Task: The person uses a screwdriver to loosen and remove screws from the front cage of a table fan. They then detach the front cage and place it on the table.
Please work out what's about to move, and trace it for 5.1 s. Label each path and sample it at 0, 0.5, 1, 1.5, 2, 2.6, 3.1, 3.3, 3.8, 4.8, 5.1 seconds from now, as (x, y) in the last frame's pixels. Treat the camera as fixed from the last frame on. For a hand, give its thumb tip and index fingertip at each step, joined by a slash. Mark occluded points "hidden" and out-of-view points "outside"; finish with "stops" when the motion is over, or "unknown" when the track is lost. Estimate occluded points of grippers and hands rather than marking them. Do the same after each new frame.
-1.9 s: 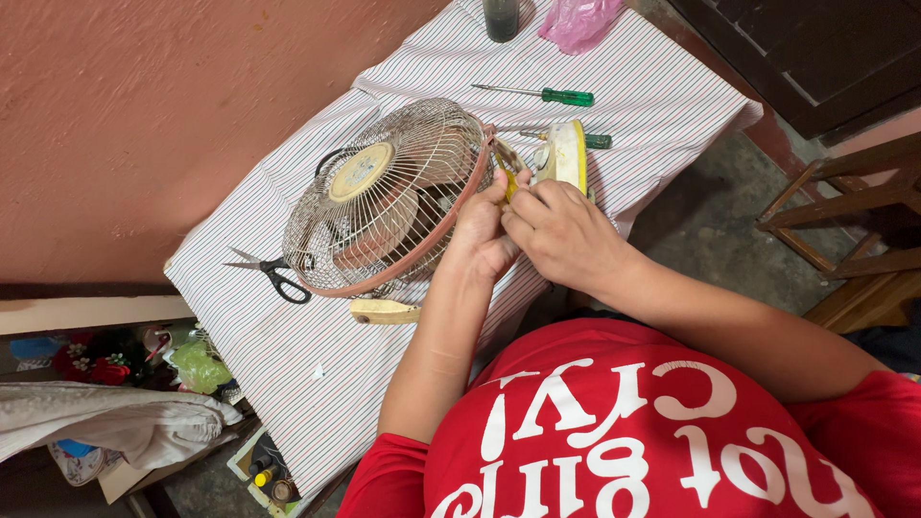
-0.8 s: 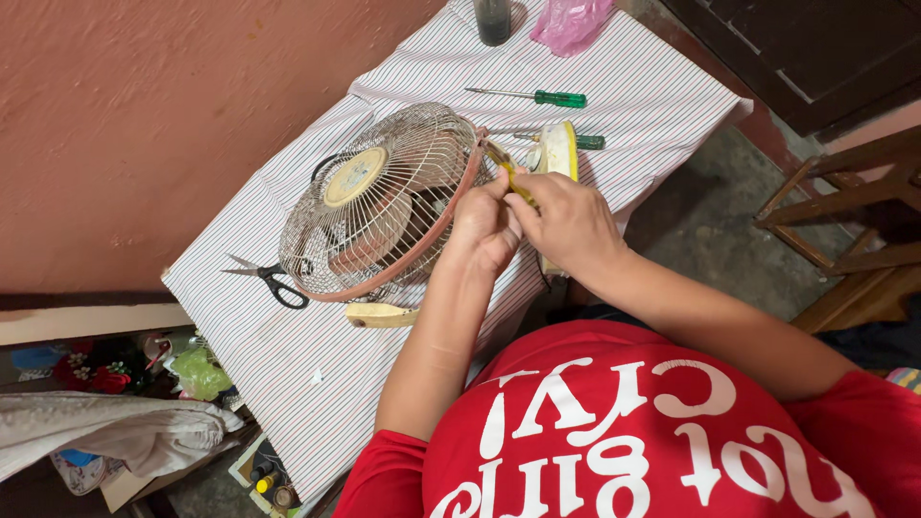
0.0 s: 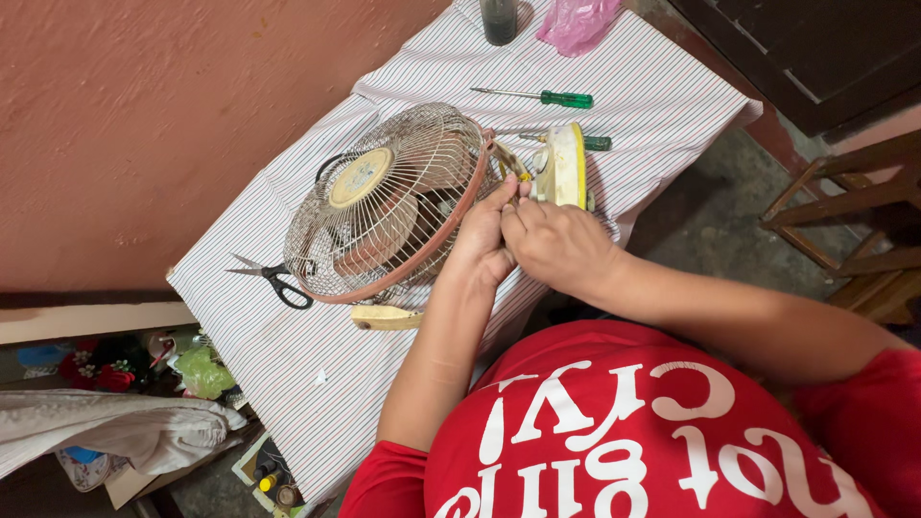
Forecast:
yellow-handled screwdriver: (518, 174) (520, 174) (521, 174) (519, 172) (519, 174) (509, 171) (501, 170) (508, 191) (498, 179) stops
left hand: (510, 177)/(527, 187) (509, 173)/(523, 182) (512, 173)/(524, 184) (513, 172)/(525, 183) (512, 177)/(526, 186) (503, 174)/(508, 168) (498, 177)/(511, 172) (497, 175)/(511, 167) (485, 170)/(498, 160) (494, 171)/(505, 168) (486, 175)/(496, 157)
right hand: (518, 229)/(517, 217) (514, 225)/(514, 212) (510, 223)/(519, 216) (511, 219)/(522, 220) (513, 223)/(522, 220) (505, 216)/(518, 215) (505, 220)/(497, 193) (507, 224)/(513, 180) (499, 227)/(495, 203) (505, 229)/(508, 197) (508, 224)/(498, 200)

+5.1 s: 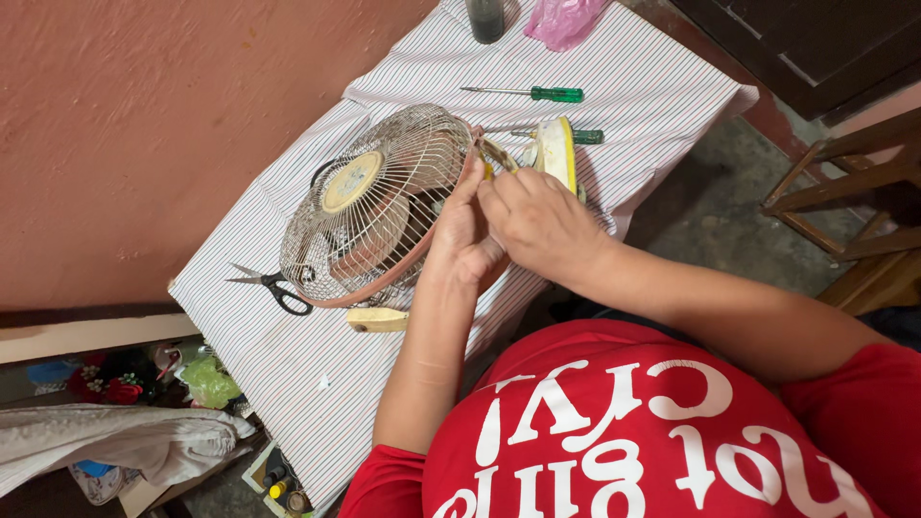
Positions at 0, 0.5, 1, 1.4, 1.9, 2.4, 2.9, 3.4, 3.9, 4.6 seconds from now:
yellow-handled screwdriver: (488, 170) (494, 179) (494, 182) (496, 181) (496, 163) (498, 186) (492, 164) (626, 49) (577, 113) hidden
left hand: (476, 169)/(486, 151) (485, 172)/(493, 161) (487, 169)/(496, 158) (488, 173)/(505, 170) (490, 165)/(504, 160) (491, 163)/(507, 161) (485, 165)/(512, 159) (520, 170)/(521, 149) (515, 133)/(494, 96) (464, 156)/(451, 149)
right hand: (497, 216)/(486, 193) (499, 221)/(496, 185) (504, 230)/(490, 209) (506, 227)/(503, 197) (511, 210)/(502, 189) (499, 219)/(498, 190) (505, 217)/(494, 193) (669, 53)/(661, 43) (604, 94)/(599, 98) (493, 146)/(469, 122)

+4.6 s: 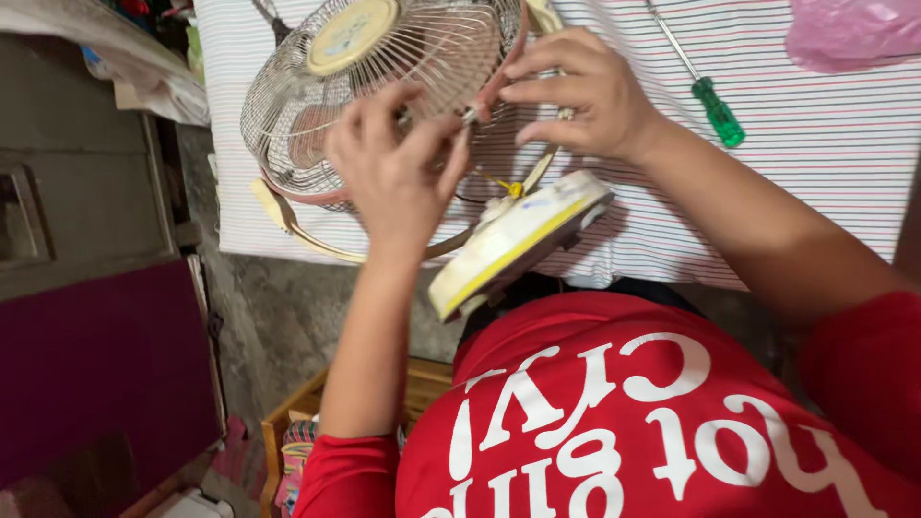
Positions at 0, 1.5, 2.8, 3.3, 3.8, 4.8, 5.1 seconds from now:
yellow-handled screwdriver: hidden (697, 101) (697, 101) (710, 115) (722, 145) (494, 277) (490, 269)
pink fan cage rim ring: (386, 98) (378, 129) (411, 92) stops
left hand: (464, 137)/(448, 123) (414, 167)/(400, 166) (535, 85)/(530, 75) (456, 116)/(439, 93) (478, 146)/(474, 124) (572, 157)/(603, 182) (569, 147)/(606, 172)
right hand: (522, 138)/(513, 88) (415, 161)/(411, 140) (688, 100)/(705, 79) (720, 143)/(734, 124) (745, 171)/(760, 130) (510, 239)/(526, 241) (504, 236)/(519, 238)

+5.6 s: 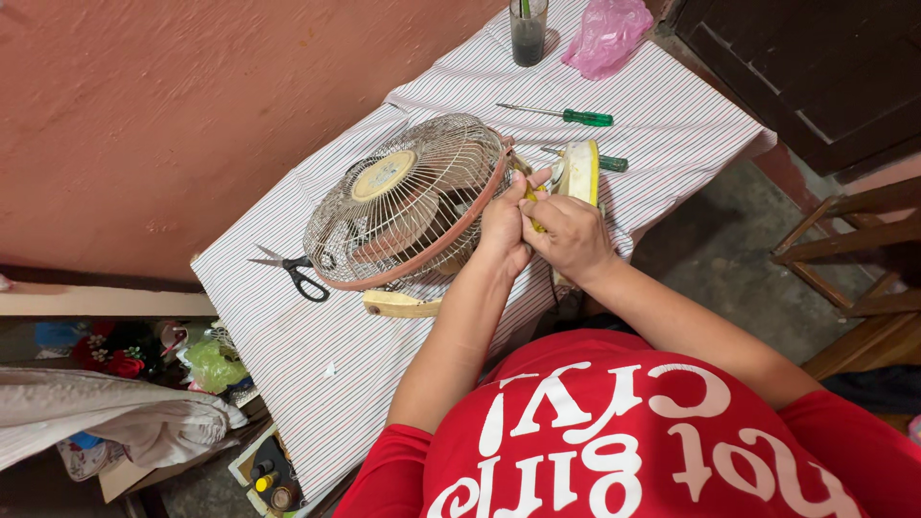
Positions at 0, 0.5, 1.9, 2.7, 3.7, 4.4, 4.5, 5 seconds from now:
yellow-handled screwdriver: (531, 200) (529, 197) hidden (531, 175) (597, 120) hidden hidden hidden
pink fan cage rim ring: (413, 211) (413, 211) (413, 211) (413, 211) (413, 211) (417, 194) (416, 193) (420, 210)
left hand: (516, 173)/(548, 173) (514, 171)/(547, 169) (519, 162)/(529, 160) (525, 164)/(553, 162) (519, 143)/(506, 124) (503, 156)/(494, 146) (501, 158)/(493, 146) (406, 247)/(389, 229)
right hand: (521, 223)/(526, 209) (521, 218)/(526, 204) (523, 207)/(519, 191) (542, 212)/(534, 195) (605, 126)/(609, 115) (510, 144)/(500, 136) (510, 143)/(504, 136) (474, 133)/(474, 130)

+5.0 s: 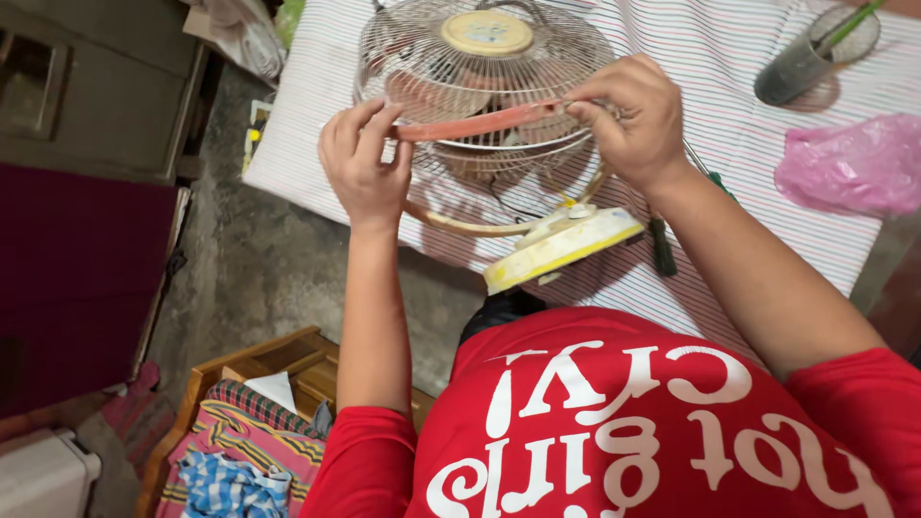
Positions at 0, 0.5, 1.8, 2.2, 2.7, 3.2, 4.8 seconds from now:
pink fan cage rim ring: (482, 112) (498, 36) outside outside outside outside outside
left hand: (404, 135)/(395, 107) (355, 140)/(321, 97) outside outside outside outside (110, 77)/(65, 52)
right hand: (573, 106)/(577, 103) (631, 81)/(635, 74) outside outside (903, 151)/(895, 160) outside unknown

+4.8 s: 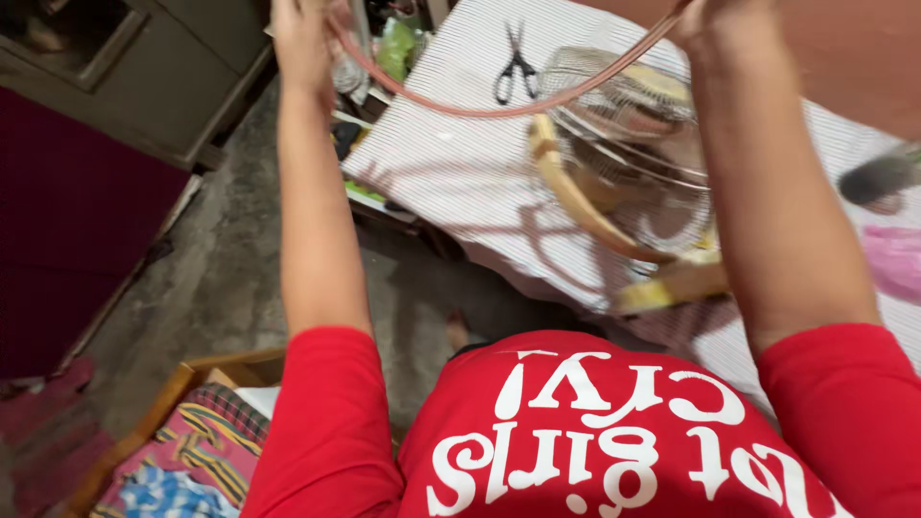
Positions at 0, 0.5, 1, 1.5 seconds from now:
pink fan cage rim ring: (504, 22) (447, 99) (480, 120) (496, 122)
left hand: (319, 3)/outside (374, 120)/(366, 104) (404, 122)/(397, 102) (431, 128)/(406, 106)

